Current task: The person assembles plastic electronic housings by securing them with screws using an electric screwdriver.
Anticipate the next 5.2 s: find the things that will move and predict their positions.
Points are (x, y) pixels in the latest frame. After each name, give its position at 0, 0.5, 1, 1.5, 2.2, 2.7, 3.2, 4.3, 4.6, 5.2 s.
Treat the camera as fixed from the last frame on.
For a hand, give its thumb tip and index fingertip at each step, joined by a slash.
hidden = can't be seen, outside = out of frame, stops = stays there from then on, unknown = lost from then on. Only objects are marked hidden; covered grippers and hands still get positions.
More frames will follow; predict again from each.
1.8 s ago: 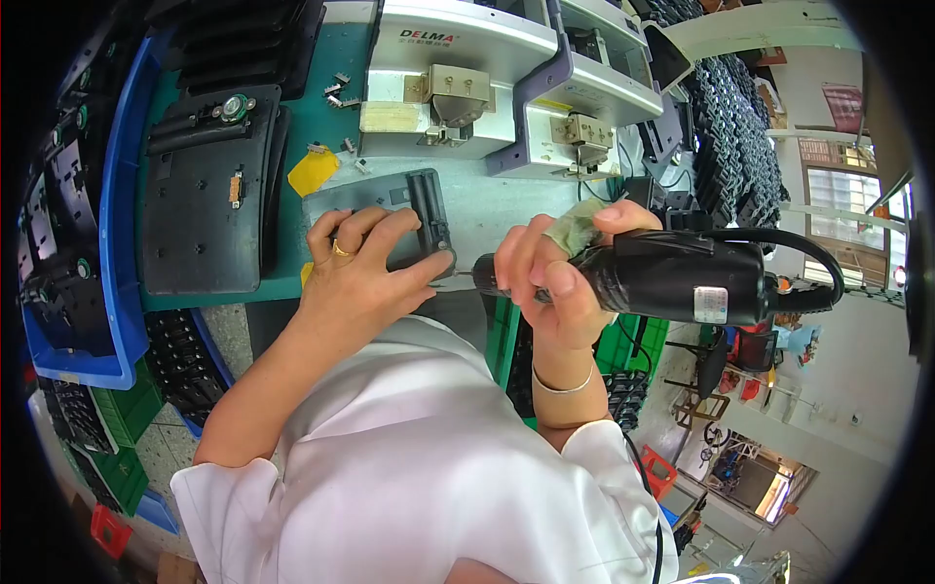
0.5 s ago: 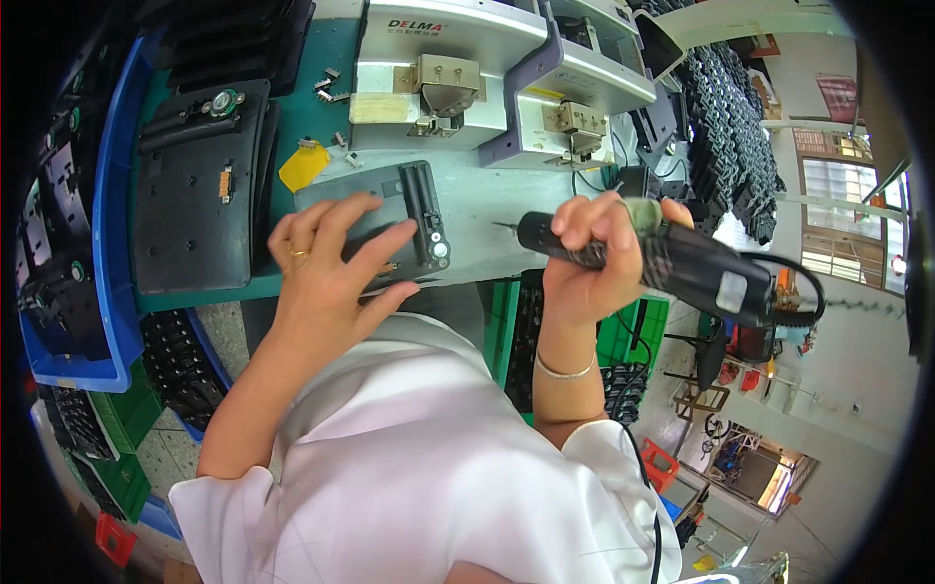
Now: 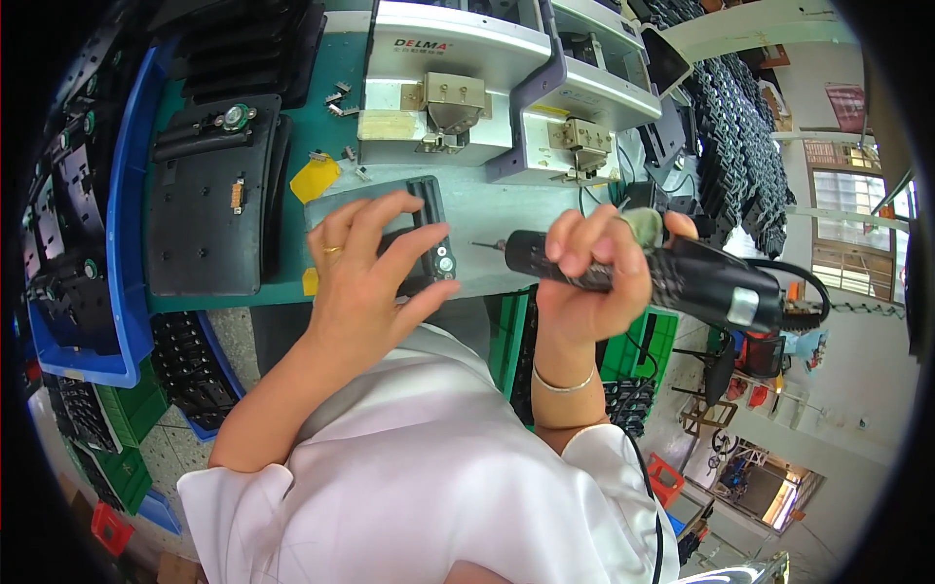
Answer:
black electric screwdriver: (660, 273) (661, 304) (652, 318) (608, 303) (564, 278) (540, 274) (654, 228) (641, 288) (628, 305) (590, 301)
left hand: (439, 289)/(440, 237) (441, 277)/(437, 264) (436, 284)/(437, 270) (393, 307)/(396, 272) (389, 297)/(390, 283) (393, 297)/(390, 282) (398, 292)/(398, 281) (420, 283)/(418, 273) (408, 289)/(407, 277) (398, 305)/(389, 277)
right hand: (633, 254)/(683, 206) (646, 297)/(696, 233) (632, 311)/(682, 236) (533, 301)/(601, 217) (444, 270)/(510, 210) (427, 264)/(485, 219) (604, 181)/(653, 165) (628, 268)/(674, 204) (602, 298)/(656, 216) (489, 291)/(567, 217)

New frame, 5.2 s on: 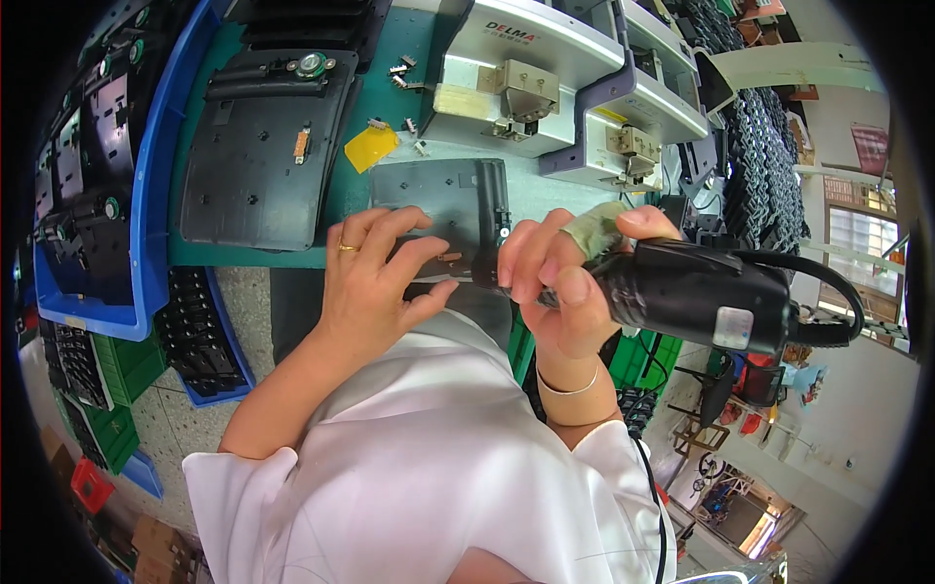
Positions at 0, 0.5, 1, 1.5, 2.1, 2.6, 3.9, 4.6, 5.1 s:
black electric screwdriver: (650, 291) (599, 282) (572, 279) (653, 313) (718, 308) (706, 268) (680, 243) (713, 269) (724, 160)
black plastic housing: (437, 222) (438, 221) (438, 220) (439, 213) (311, 167) (121, 191) (261, 146) stops
black plastic housing: hidden hidden hidden hidden hidden hidden outside hidden (458, 306)
left hand: (437, 284)/(434, 255) (430, 284)/(428, 253) (436, 284)/(432, 257) (427, 280)/(429, 251) (213, 226)/(209, 246) unknown
right hand: (560, 271)/(634, 212) (487, 262)/(557, 205) (471, 259)/(551, 215) (608, 280)/(652, 249) (739, 300)/(757, 261) (704, 255)/(728, 219) (666, 222)/(685, 185) (709, 260)/(727, 223) (673, 111)/(714, 82)

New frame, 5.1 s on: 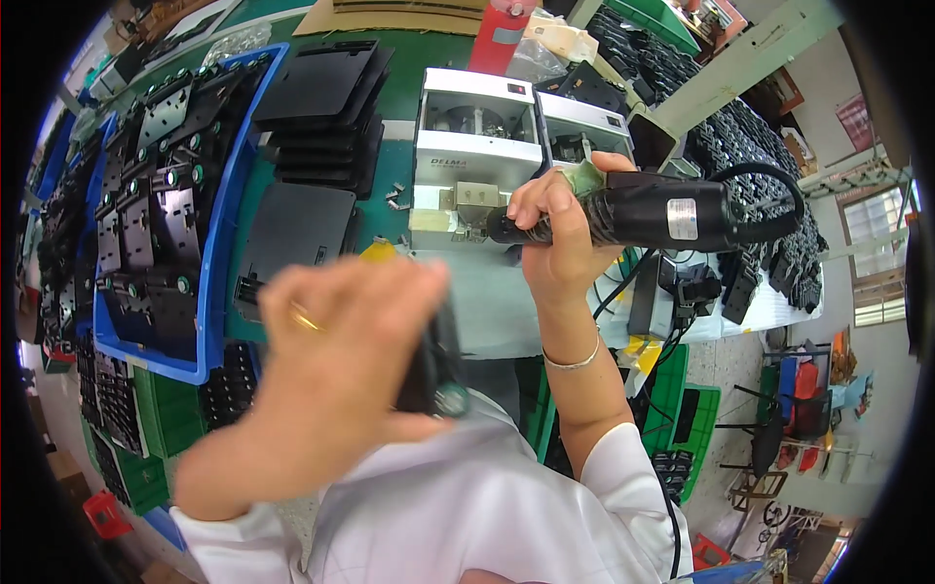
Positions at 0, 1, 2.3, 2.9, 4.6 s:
black electric screwdriver: (617, 213) (556, 146) (579, 310) (582, 299) (598, 195)
black plastic housing: (402, 350) (432, 315) stops
left hand: (422, 422)/(440, 278) (471, 360)/(480, 278) (476, 353)/(474, 346) (473, 354)/(476, 341) (467, 357)/(476, 342)
right hand: (555, 191)/(596, 150) (467, 164)/(497, 119) (504, 300)/(549, 261) (526, 291)/(569, 253) (518, 175)/(572, 124)

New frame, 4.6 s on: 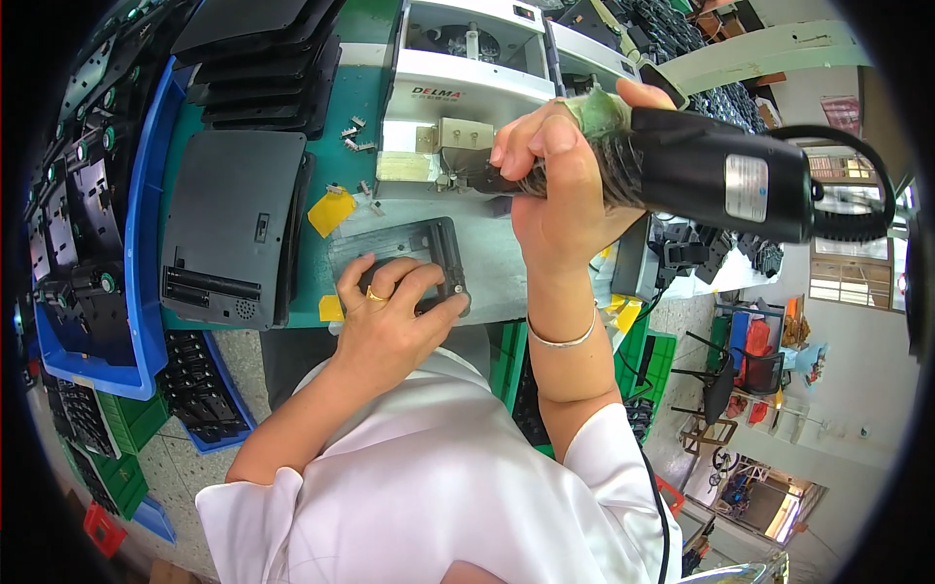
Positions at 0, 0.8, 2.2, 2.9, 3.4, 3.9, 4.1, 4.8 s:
black electric screwdriver: (650, 164) (614, 319) (730, 271) (727, 276) (725, 275) (721, 269) (720, 263) (724, 250)
right hand: (549, 121)/(623, 69) (541, 303)/(596, 248) (710, 226)/(747, 209) (695, 222)/(741, 212) (690, 222)/(738, 216) (687, 218)/(731, 208) (684, 213)/(730, 202) (692, 215)/(723, 183)

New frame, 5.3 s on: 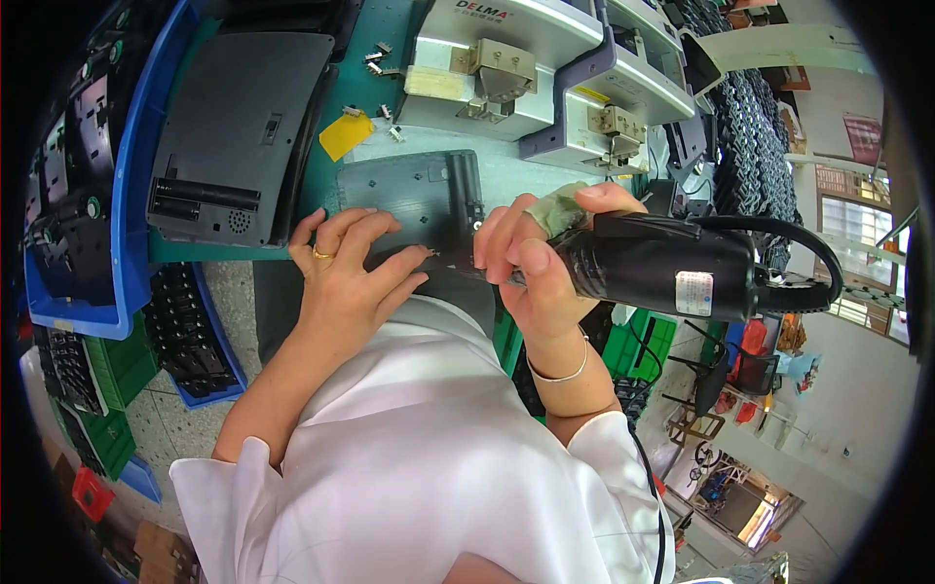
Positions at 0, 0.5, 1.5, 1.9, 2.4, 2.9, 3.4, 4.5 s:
black electric screwdriver: (621, 260) (597, 245) (530, 249) (763, 279) (748, 242) (747, 234) (755, 213) (570, 268)
black plastic housing: (411, 212) (411, 213) (392, 195) (401, 204) (401, 204) (401, 203) (402, 202) (427, 211)
right hand: (521, 242)/(583, 187) (484, 231)/(555, 166) (439, 236)/(489, 201) (748, 223)/(786, 223) (725, 186)/(764, 186) (714, 171)/(761, 176) (713, 168)/(757, 151) (461, 248)/(529, 191)

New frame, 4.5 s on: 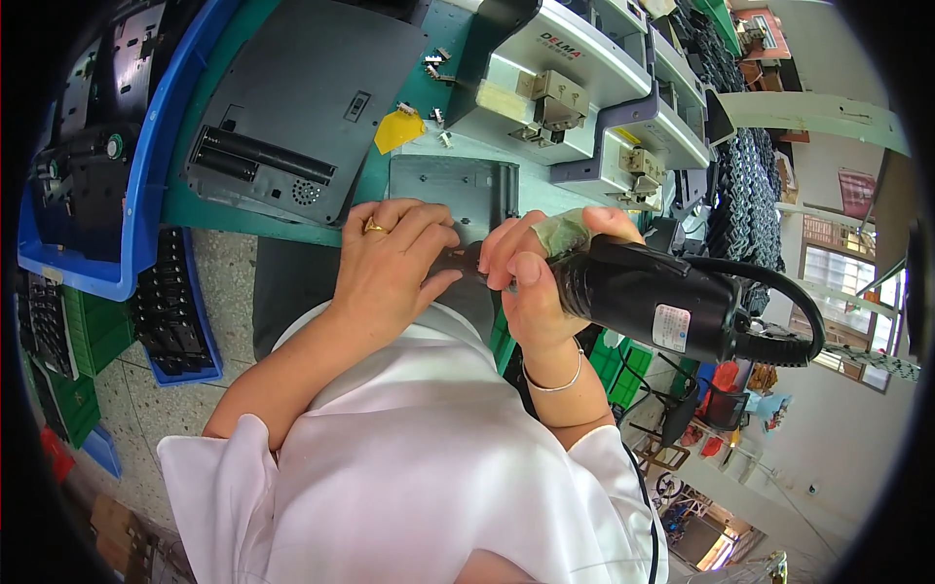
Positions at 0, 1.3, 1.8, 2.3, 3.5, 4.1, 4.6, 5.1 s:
black electric screwdriver: (611, 288) (676, 284) (725, 277) (710, 303) (691, 254) (700, 271) (756, 240) (711, 163)
black plastic housing: (453, 219) (451, 215) (473, 282) (255, 93) (306, 105) stops
left hand: (445, 277)/(448, 247) (436, 280)/(435, 203) (466, 361)/(451, 247) (133, 67)/(335, 1) unknown
right hand: (518, 259)/(583, 218) (659, 260)/(691, 228) (717, 264)/(739, 223) (701, 291)/(727, 252) (683, 239)/(699, 206) (689, 250)/(700, 224) (750, 199)/(770, 175) (668, 112)/(713, 97)

